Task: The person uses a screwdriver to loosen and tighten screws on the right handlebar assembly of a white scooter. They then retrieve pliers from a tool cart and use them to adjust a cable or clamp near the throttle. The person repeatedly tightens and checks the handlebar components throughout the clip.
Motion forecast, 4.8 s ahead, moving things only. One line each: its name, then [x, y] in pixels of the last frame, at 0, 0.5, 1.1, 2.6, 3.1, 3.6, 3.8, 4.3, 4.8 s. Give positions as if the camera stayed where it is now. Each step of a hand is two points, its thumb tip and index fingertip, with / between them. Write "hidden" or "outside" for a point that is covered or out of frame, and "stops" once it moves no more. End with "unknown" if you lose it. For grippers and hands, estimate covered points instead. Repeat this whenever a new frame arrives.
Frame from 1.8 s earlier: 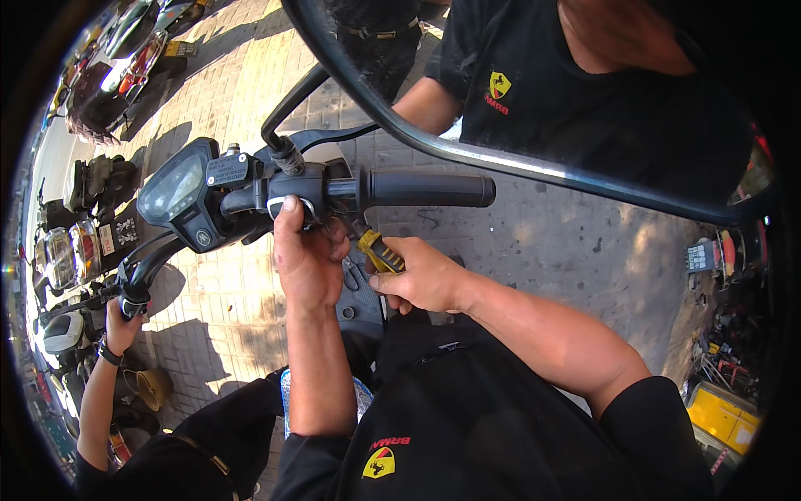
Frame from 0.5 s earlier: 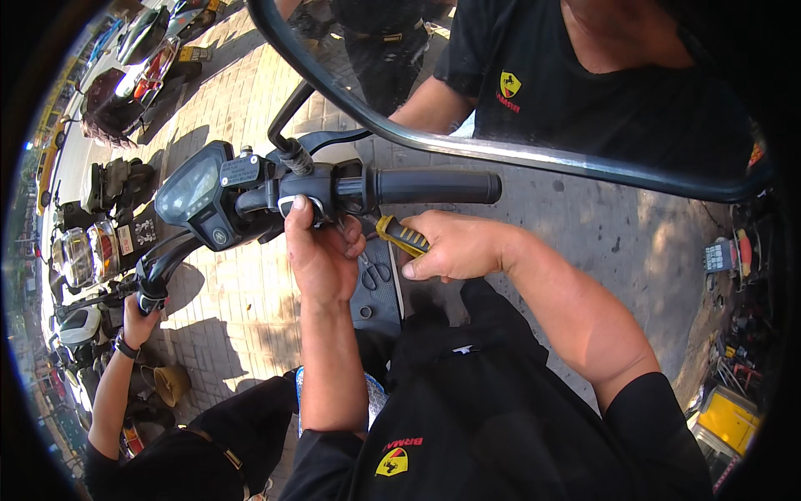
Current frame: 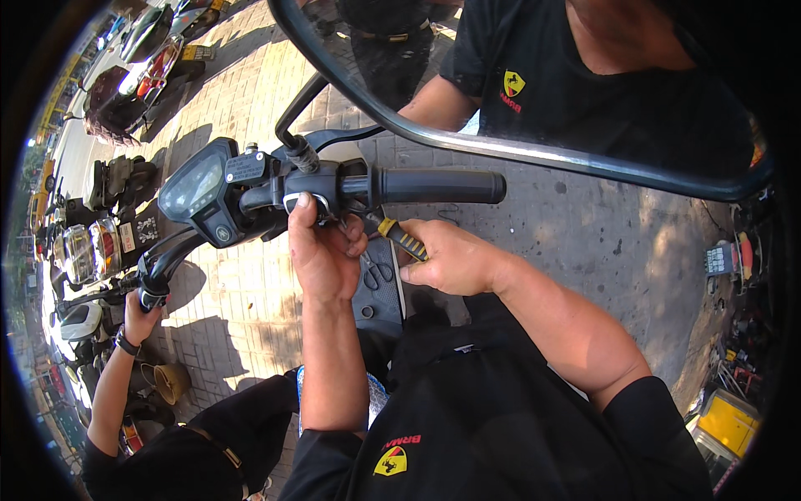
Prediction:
yellow-handled pliers: [397, 234] [387, 241] [402, 225] [398, 233] [411, 260] [387, 283] [375, 285] [367, 286] [367, 286]
left hand: [293, 198]/[329, 187] [295, 196]/[330, 183] [295, 195]/[330, 183] [295, 195]/[328, 185] [347, 220]/[349, 207] [423, 310]/[419, 294] [415, 328]/[409, 316] [384, 228]/[387, 213] [366, 194]/[369, 189]
right hand: [404, 275]/[407, 260] [392, 277]/[399, 259] [412, 262]/[410, 241] [410, 270]/[408, 259] [410, 287]/[418, 275] [391, 299]/[404, 275] [380, 299]/[386, 274] [463, 158]/[447, 170] [467, 187]/[442, 158]

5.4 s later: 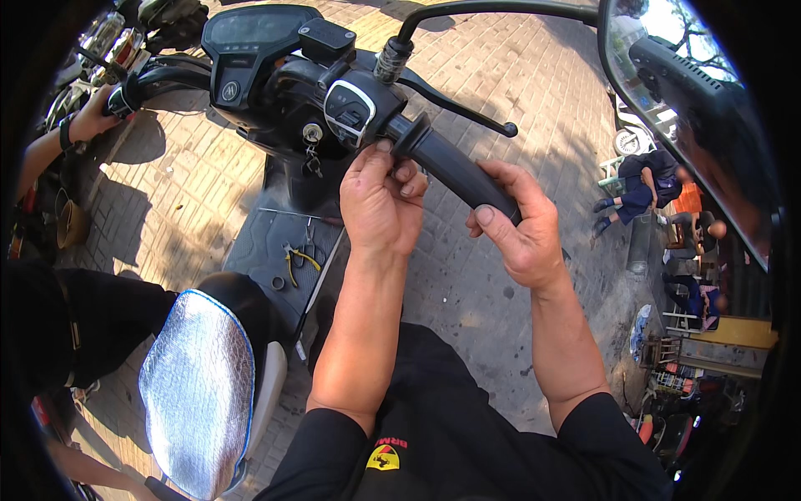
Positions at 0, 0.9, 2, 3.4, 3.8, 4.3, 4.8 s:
black throttle grip: [463, 175] [462, 176] [468, 178] [462, 171] [459, 170] [457, 170] [449, 165]
left hand: [385, 146]/[388, 140] [371, 148]/[375, 143] [370, 137]/[371, 138] [385, 147]/[382, 139] [380, 145]/[378, 137] [395, 149]/[384, 140] [395, 144]/[383, 142]

